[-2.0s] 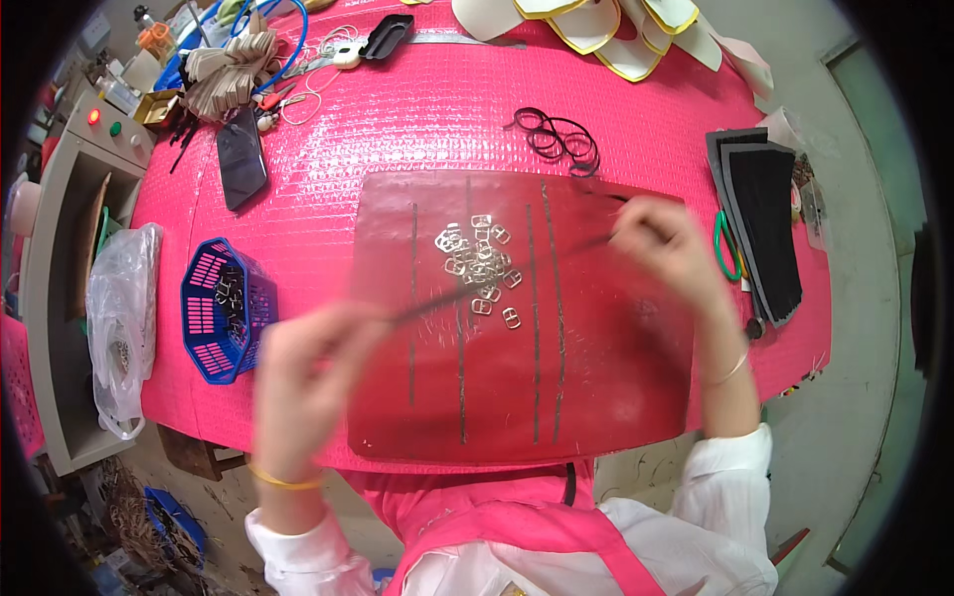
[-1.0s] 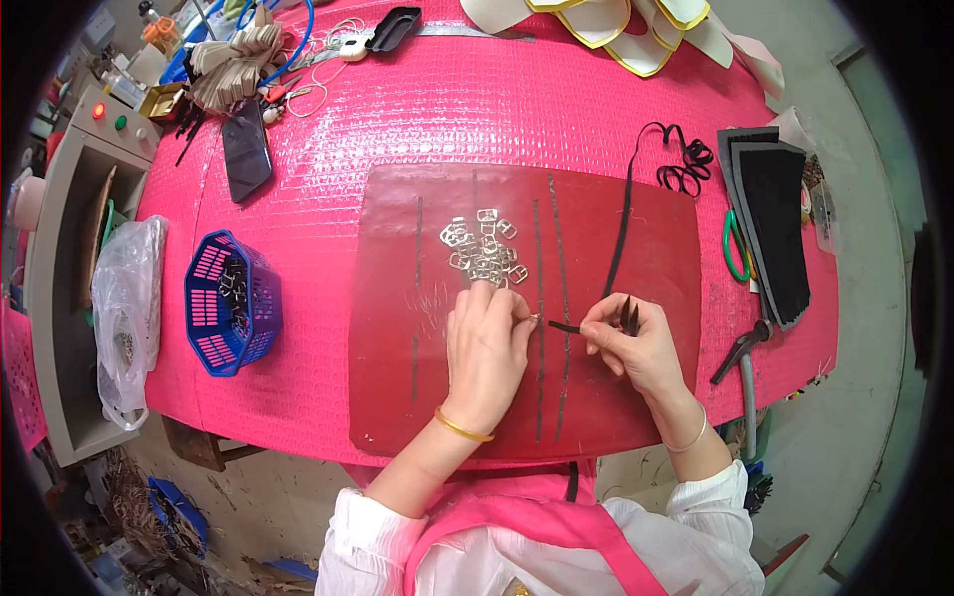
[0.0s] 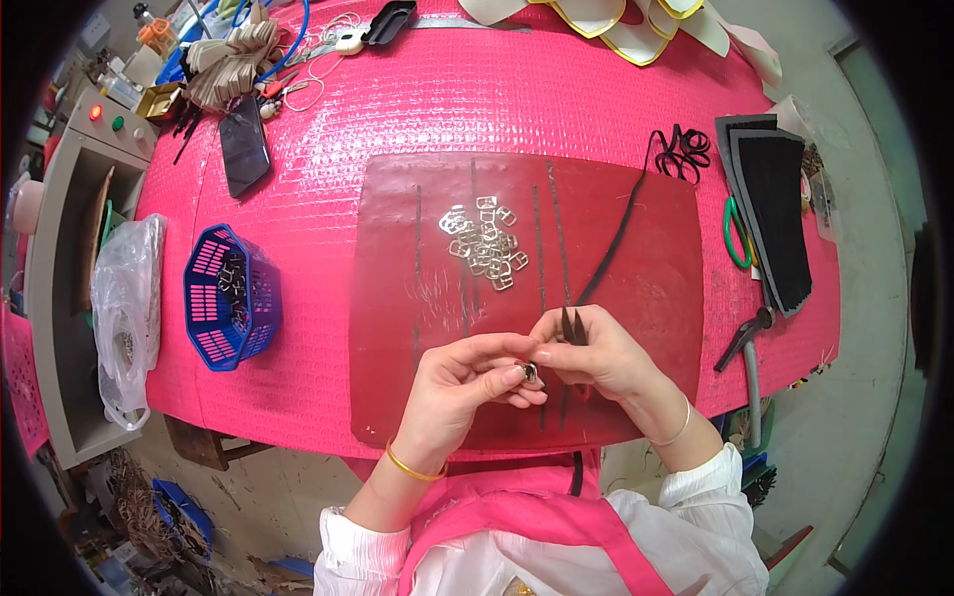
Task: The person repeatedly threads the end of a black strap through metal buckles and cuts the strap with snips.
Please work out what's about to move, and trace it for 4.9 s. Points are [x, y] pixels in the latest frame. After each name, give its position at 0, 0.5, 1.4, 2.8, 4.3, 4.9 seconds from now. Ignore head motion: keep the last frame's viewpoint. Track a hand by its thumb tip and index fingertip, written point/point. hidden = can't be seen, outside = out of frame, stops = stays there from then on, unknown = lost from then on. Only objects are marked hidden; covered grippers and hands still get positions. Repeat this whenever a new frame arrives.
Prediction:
long black strap: [644, 173] [638, 176] [648, 187] [648, 195] [631, 191] [643, 194]
black thread snips: [574, 335] [583, 364] [598, 363] [580, 358] [560, 365] hidden
silver metal buckle: [529, 371] [523, 355] [532, 347] [508, 347] [500, 366] [512, 345]
left hand: [512, 367]/[528, 346] [506, 361]/[517, 344] [525, 355]/[523, 351] [501, 364]/[505, 350] [508, 377]/[500, 357] [480, 386]/[484, 381]
right hand: [536, 351]/[534, 353] [529, 369]/[538, 354] [569, 356]/[560, 343] [530, 364]/[515, 353] [522, 351]/[524, 373] [528, 349]/[521, 325]

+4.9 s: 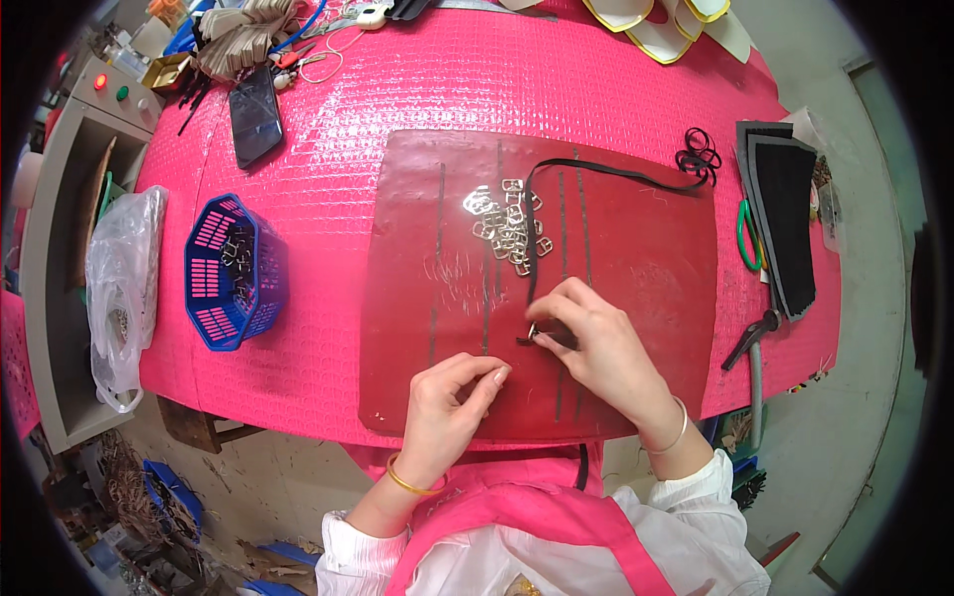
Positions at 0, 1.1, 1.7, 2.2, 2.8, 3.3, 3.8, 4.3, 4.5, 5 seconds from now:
long black strap: [671, 188] [667, 191] [706, 168] [706, 168] [706, 168] [706, 168] [706, 168] [706, 168] [706, 168] [722, 170]
black thread snips: hidden hidden [560, 373] [543, 395] [552, 420] [556, 426] [551, 438] [555, 425] [647, 350] [748, 235]
silver metal buckle: [531, 332] [524, 373] hidden hidden hidden hidden hidden hidden hidden hidden
left hand: [497, 373]/[501, 368] [520, 384]/[525, 366] [206, 280]/[198, 272] [459, 393]/[472, 421] [476, 402]/[491, 430] [478, 403]/[493, 431] [477, 402]/[495, 432] [479, 401]/[497, 431] [498, 408]/[512, 433] [594, 377]/[588, 401]
right hand: [547, 336]/[541, 312] [549, 372]/[508, 344] [532, 385]/[508, 338] [510, 408]/[496, 359] [497, 412]/[490, 391] [499, 404]/[494, 391] [504, 411]/[494, 391] [503, 408]/[499, 393] [522, 399]/[530, 401] [737, 245]/[744, 244]

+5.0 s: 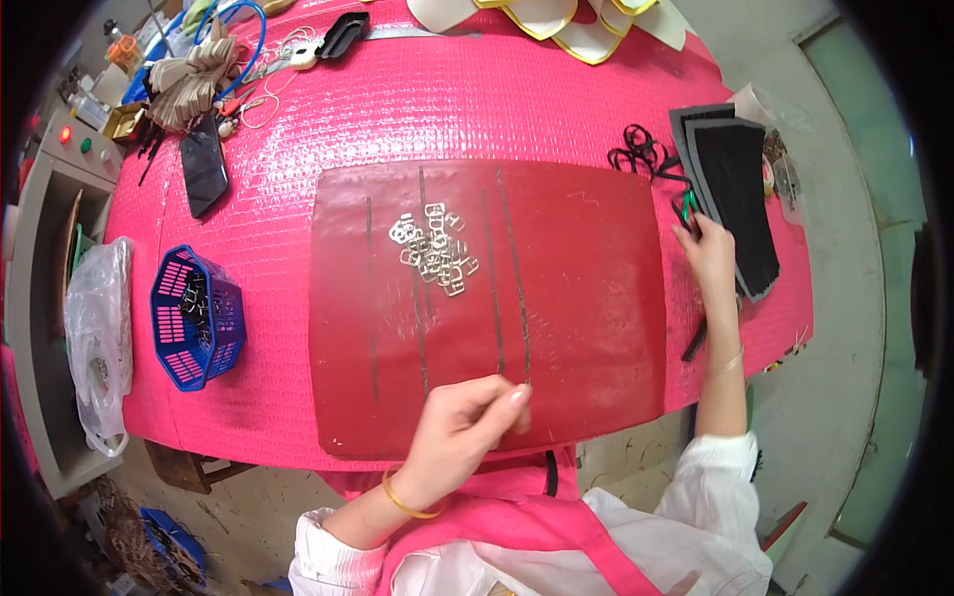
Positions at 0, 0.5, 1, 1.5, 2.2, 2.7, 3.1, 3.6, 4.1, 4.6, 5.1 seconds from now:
long black strap: [650, 159] [645, 243] [622, 263] [636, 252] [589, 263] [566, 272] [553, 268] [571, 288] [547, 275] stops
black thread snips: [692, 221] [606, 344] [557, 356] [573, 343] [528, 341] [512, 371] [528, 384] [545, 371] [544, 388] [521, 419] [517, 395]
silver metal buckle: hidden hidden hidden hidden [461, 376] [447, 381] [455, 373] [482, 373] [476, 362] [484, 362] [478, 369]
left hand: [522, 389]/[521, 412] [537, 373]/[542, 373] [484, 371]/[469, 372] [464, 268]/[456, 257] [443, 371]/[453, 352] [436, 384]/[440, 365] [441, 378]/[441, 359] [474, 383]/[484, 371] [469, 370]/[473, 368] [476, 367]/[486, 360] [475, 379]/[468, 362]
right hand: [681, 232]/[688, 230] [575, 333]/[568, 337] [512, 366]/[509, 365] [527, 347]/[525, 348] [484, 352]/[485, 353] [459, 376]/[465, 356] [466, 384]/[468, 374] [491, 376]/[495, 369] [499, 368]/[500, 361] [507, 399]/[487, 374] [501, 376]/[488, 362]

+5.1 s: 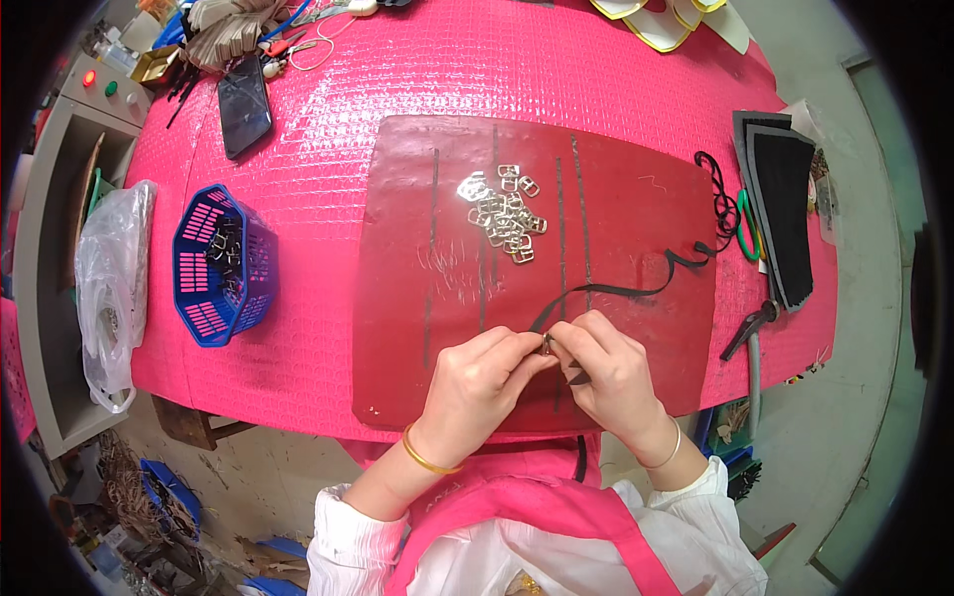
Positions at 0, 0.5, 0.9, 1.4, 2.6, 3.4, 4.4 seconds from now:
black thread snips: [580, 375] [586, 388] [584, 394] [575, 397] [605, 366] [601, 351] [592, 384]
silver metal buckle: [546, 344] [549, 356] [545, 363] [546, 363] [542, 372] [539, 370] [539, 354]
left hand: [541, 354]/[538, 335] [546, 367]/[535, 358] [547, 379]/[532, 369] [544, 380]/[535, 367] [543, 386]/[542, 376] [537, 386]/[536, 381] [533, 363]/[537, 349]
right hand: [564, 354]/[557, 338] [565, 364]/[558, 354] [566, 376]/[559, 363] [567, 383]/[556, 362] [555, 383]/[552, 374] [556, 373]/[556, 359] [547, 363]/[548, 358]

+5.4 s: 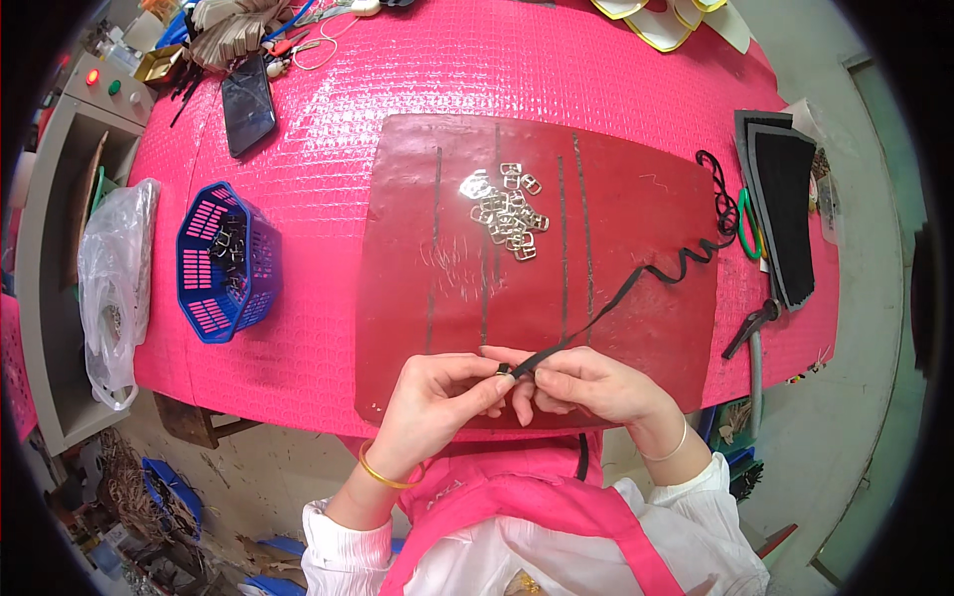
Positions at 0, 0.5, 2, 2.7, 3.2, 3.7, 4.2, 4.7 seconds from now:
long black strap: [684, 255] [677, 250] [692, 244] [687, 240] [682, 239] [675, 247] [671, 238] [676, 235]
black thread snips: hidden hidden [625, 330] [610, 324] [595, 300] [563, 306] [593, 336] [605, 339]
silver metal buckle: hidden hidden hidden [462, 268] [495, 326] [504, 356] [521, 337] [535, 331]
left hand: [504, 382]/[515, 371] [483, 383]/[490, 377] [502, 250]/[509, 239] [454, 271]/[454, 252] [483, 325]/[490, 309] [494, 351]/[504, 328] [508, 347]/[513, 324] [522, 347]/[521, 326]
right hand: [534, 374]/[491, 365] [514, 362]/[503, 397] [583, 323]/[575, 320] [562, 311]/[552, 303] [540, 295]/[544, 297] [517, 329]/[519, 328] [532, 338]/[532, 327] [546, 336]/[545, 329]

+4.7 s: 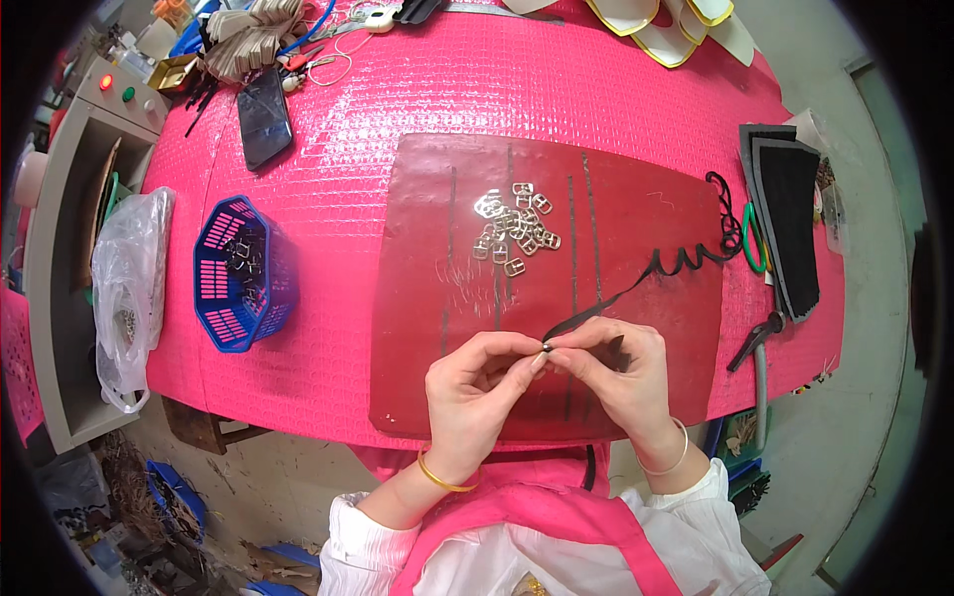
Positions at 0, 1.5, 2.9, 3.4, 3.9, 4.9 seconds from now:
long black strap: [681, 255] [675, 274] [681, 269] [672, 285] [677, 293] [681, 256]
black thread snips: [613, 355] [585, 391] [596, 354] hidden hidden [652, 354]
silver metal buckle: [546, 347] [556, 337] [537, 352] [505, 357] [516, 387] hidden
left hand: [533, 362]/[532, 342] [549, 348]/[552, 335] [518, 373]/[512, 354] [508, 366]/[518, 353] [510, 396]/[522, 386] [505, 320]/[508, 309]
right hand: [556, 352]/[555, 345] [564, 355]/[560, 342] [549, 347]/[553, 359] [563, 366]/[552, 352] [531, 381]/[487, 364] [603, 353]/[599, 335]

